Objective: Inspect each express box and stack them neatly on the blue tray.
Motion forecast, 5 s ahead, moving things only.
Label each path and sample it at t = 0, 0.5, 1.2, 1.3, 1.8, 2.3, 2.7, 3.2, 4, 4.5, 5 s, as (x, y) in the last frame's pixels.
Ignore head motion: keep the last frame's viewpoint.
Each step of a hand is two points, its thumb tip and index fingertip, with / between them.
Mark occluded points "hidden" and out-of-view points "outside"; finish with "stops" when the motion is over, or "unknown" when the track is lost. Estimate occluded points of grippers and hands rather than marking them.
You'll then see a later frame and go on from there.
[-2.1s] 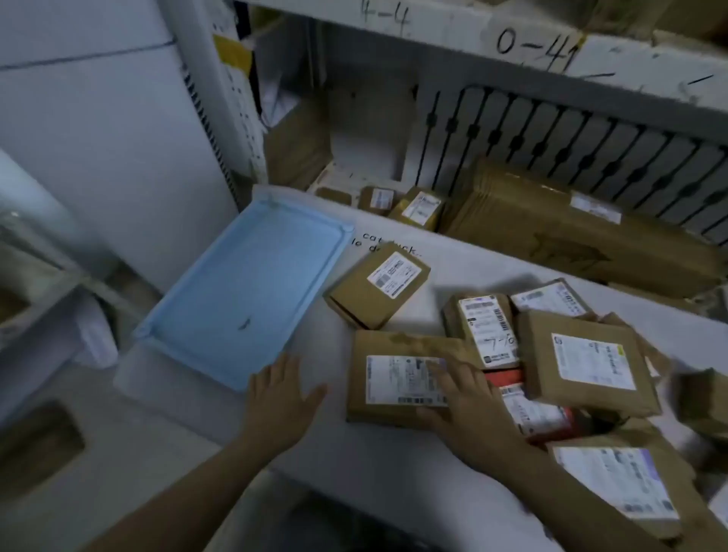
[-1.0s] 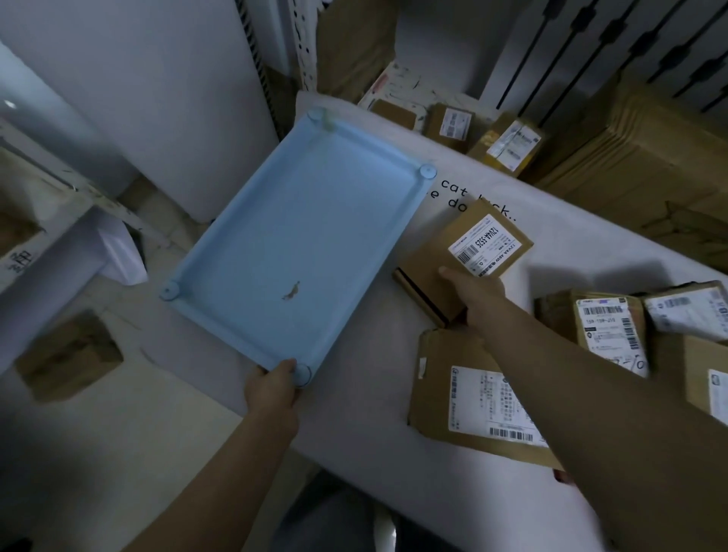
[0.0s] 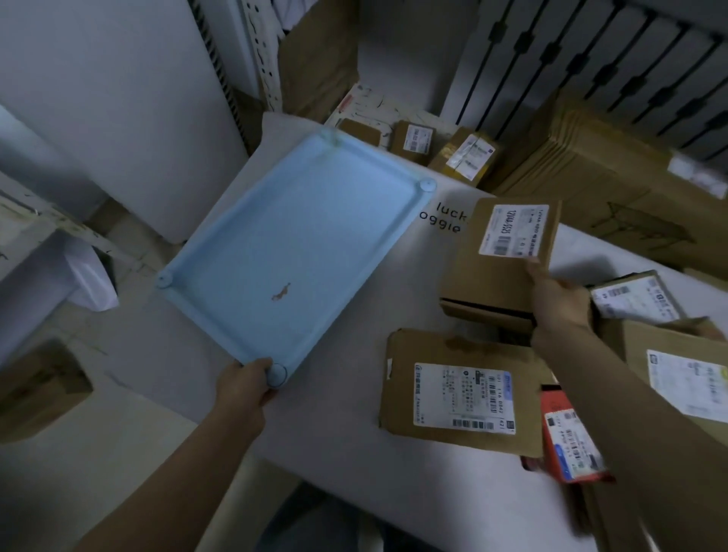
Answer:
blue plastic tray: (299, 253) (365, 267) (365, 261) (365, 261) (365, 261) (365, 261) (365, 263) (357, 317) (342, 331) stops
flat cardboard box labeled 12V4A-5525: (503, 262) (537, 284) (510, 351) (511, 353) (660, 324) outside outside outside (481, 316) (456, 340) (497, 535)
cardboard box with K-9575 sticker: (462, 393) (462, 393) (459, 448) (458, 447) (584, 463) (687, 427) stops
left hand: (272, 362)/(264, 352) (254, 266)/(237, 255) (427, 417)/(395, 390) (427, 416)/(394, 390) (549, 425)/(472, 374) (571, 360)/(548, 387) (404, 336)/(390, 337) (390, 398)/(388, 400) (486, 308)/(478, 288) (438, 330)/(447, 314) (436, 510)/(447, 448)
right hand: (530, 252)/(538, 269) (575, 281)/(566, 293) (549, 356)/(536, 370) (554, 361)/(540, 373) outside/(688, 359) outside outside outside (475, 394)/(525, 296) (485, 384)/(482, 365) outside

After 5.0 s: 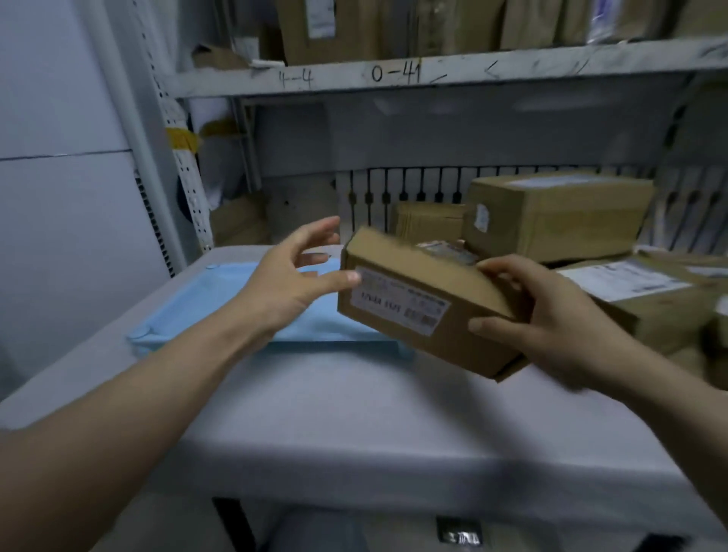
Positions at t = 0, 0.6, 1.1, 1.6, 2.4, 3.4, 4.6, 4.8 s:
flat cardboard box labeled 12V4A-5525: (432, 302) (409, 271) (362, 238) (341, 229) (360, 225) (381, 226) (352, 225) (344, 214)
left hand: (361, 277)/(343, 219) (368, 290)/(372, 245) (340, 262)/(338, 217) (310, 255)/(304, 220) (302, 245)/(270, 204) (350, 260)/(344, 221) (330, 270)/(337, 237) (332, 258)/(330, 234)
right hand: (465, 319)/(468, 269) (439, 301)/(440, 230) (413, 263)/(412, 223) (373, 249)/(388, 178) (412, 267)/(415, 233) (425, 266)/(448, 197) (408, 270)/(409, 222) (425, 253)/(430, 211)

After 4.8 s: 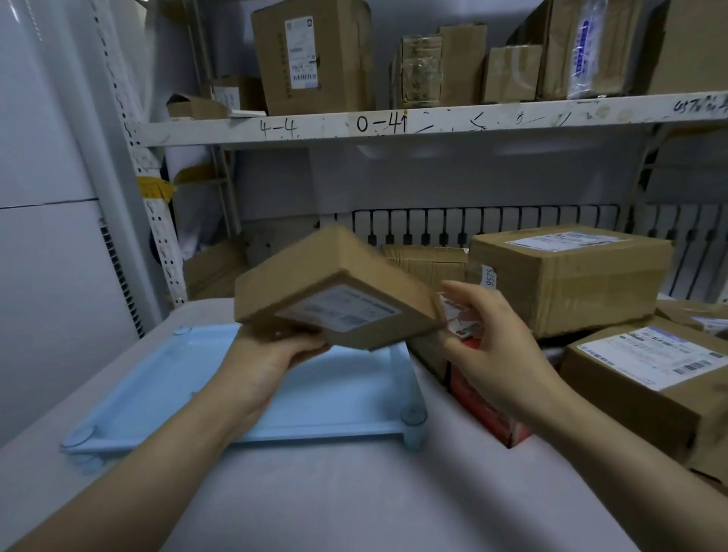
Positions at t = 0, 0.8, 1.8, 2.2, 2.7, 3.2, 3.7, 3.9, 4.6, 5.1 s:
blue plastic tray: (262, 389) (262, 389) (262, 389) (262, 389) (262, 389) (265, 382) (282, 386) stops
flat cardboard box labeled 12V4A-5525: (338, 290) (345, 359) (280, 349) (182, 363) (170, 376) (180, 381) stops
cardboard box with K-9575 sticker: (569, 279) (569, 279) (569, 279) (569, 279) (569, 279) (569, 279) (569, 279) (569, 279) (550, 278) (460, 248)
left hand: (323, 337)/(321, 309) (294, 355)/(299, 329) (233, 325)/(274, 337) (126, 348)/(177, 353) (127, 364)/(133, 362) (144, 387)/(123, 385) (158, 383)/(115, 379) (302, 324)/(286, 301) (549, 245)/(528, 272) (446, 286)/(413, 273)
right hand: (435, 331)/(437, 280) (390, 382)/(380, 345) (325, 369)/(322, 365) (224, 354)/(224, 362) (194, 381)/(201, 390) (272, 438)/(310, 425) (302, 429)/(312, 401) (375, 350)/(376, 334) (570, 289)/(604, 263) (491, 264)/(482, 264)

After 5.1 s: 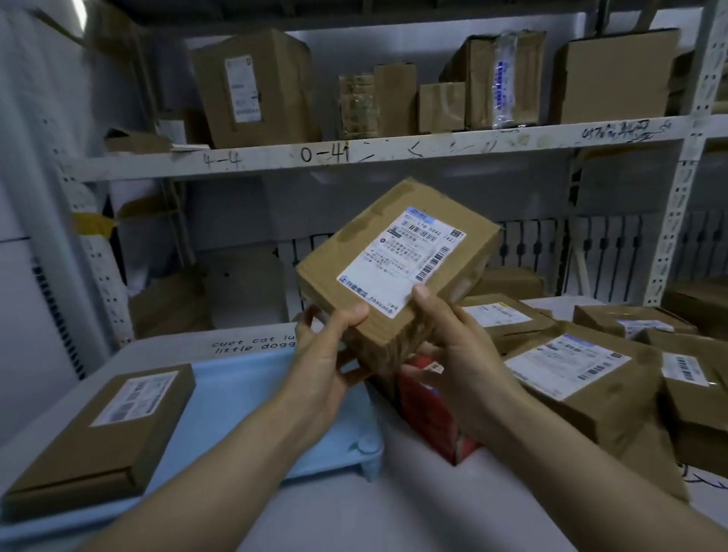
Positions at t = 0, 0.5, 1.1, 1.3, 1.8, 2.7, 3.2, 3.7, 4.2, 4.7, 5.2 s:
cardboard box with K-9575 sticker: (398, 271) (362, 346) (370, 355) (371, 348) (362, 343) (331, 333) (333, 351) (349, 353) (366, 353) (366, 355) (352, 355)
left hand: (371, 313)/(350, 300) (289, 327)/(310, 344) (305, 400)/(297, 324) (299, 416)/(288, 317) (292, 412)/(287, 323) (259, 345)/(290, 350) (269, 343)/(294, 350) (251, 314)/(290, 327) (311, 347)/(301, 304) (285, 346)/(293, 345) (295, 320)/(298, 326)
right hand: (408, 290)/(411, 288) (387, 354)/(371, 365) (386, 421)/(379, 326) (380, 435)/(380, 344) (368, 429)/(376, 326) (360, 360)/(368, 302) (378, 329)/(372, 322) (399, 294)/(367, 345) (408, 329)/(382, 340) (429, 352)/(393, 349) (417, 365)/(390, 364)

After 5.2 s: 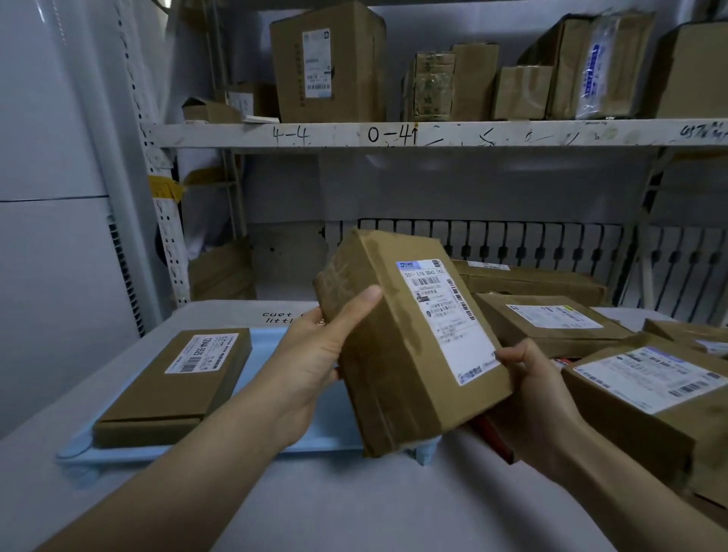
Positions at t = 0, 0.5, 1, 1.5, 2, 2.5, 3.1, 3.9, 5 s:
cardboard box with K-9575 sticker: (412, 339) (423, 337) (432, 345) (409, 355) (407, 343) (377, 335) (326, 352) (286, 353) (286, 353)
taped cardboard box with 1-3315 sticker: (651, 398) (651, 398) (651, 398) (651, 398) (651, 398) (651, 398) (651, 398) (651, 398) (614, 403)
left hand: (384, 294)/(372, 302) (421, 362)/(363, 256) (380, 400)/(361, 273) (318, 370)/(357, 340) (354, 391)/(324, 266) (330, 307)/(337, 321) (188, 368)/(169, 358) (205, 375)/(183, 348) (612, 371)/(584, 365)
right hand: (491, 357)/(461, 352) (479, 369)/(449, 341) (485, 345)/(463, 337) (470, 351)/(439, 341) (485, 300)/(430, 325) (418, 348)/(405, 331) (340, 327)/(343, 351) (374, 334)/(363, 352) outside/(697, 417)

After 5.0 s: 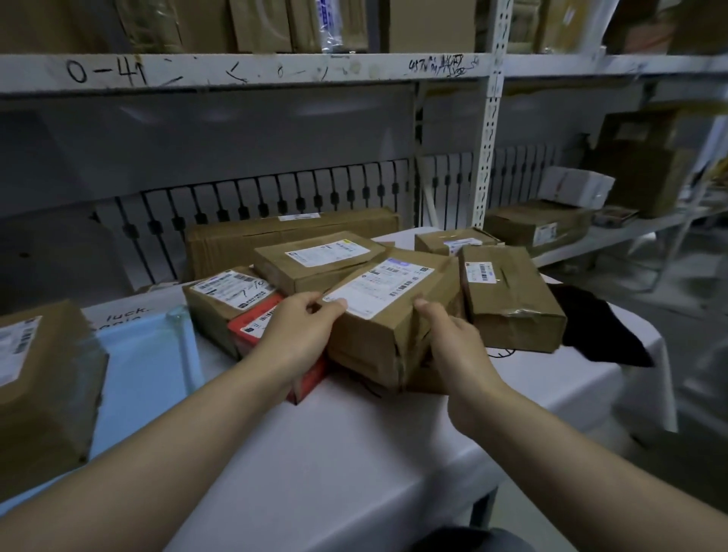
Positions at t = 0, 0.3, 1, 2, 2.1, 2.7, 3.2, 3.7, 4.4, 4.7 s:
taped cardboard box with 1-3315 sticker: (389, 313) (400, 294) (278, 265) (253, 260) (249, 260) (243, 265) (215, 257) (233, 252) (225, 267) (215, 260)
left hand: (347, 291)/(337, 292) (367, 300)/(348, 290) (175, 275)/(198, 264) (144, 349)/(93, 219) (145, 350)/(91, 219) (135, 357)/(90, 226) (134, 334)/(65, 205) (136, 303)/(7, 137) (171, 337)/(133, 211) (162, 342)/(91, 211)
right hand: (417, 293)/(417, 306) (415, 288)/(419, 277) (280, 289)/(273, 272) (250, 337)/(235, 242) (251, 335)/(234, 235) (252, 348)/(240, 229) (239, 338)/(245, 225) (232, 313)/(256, 188) (193, 316)/(213, 167) (215, 311)/(253, 175)

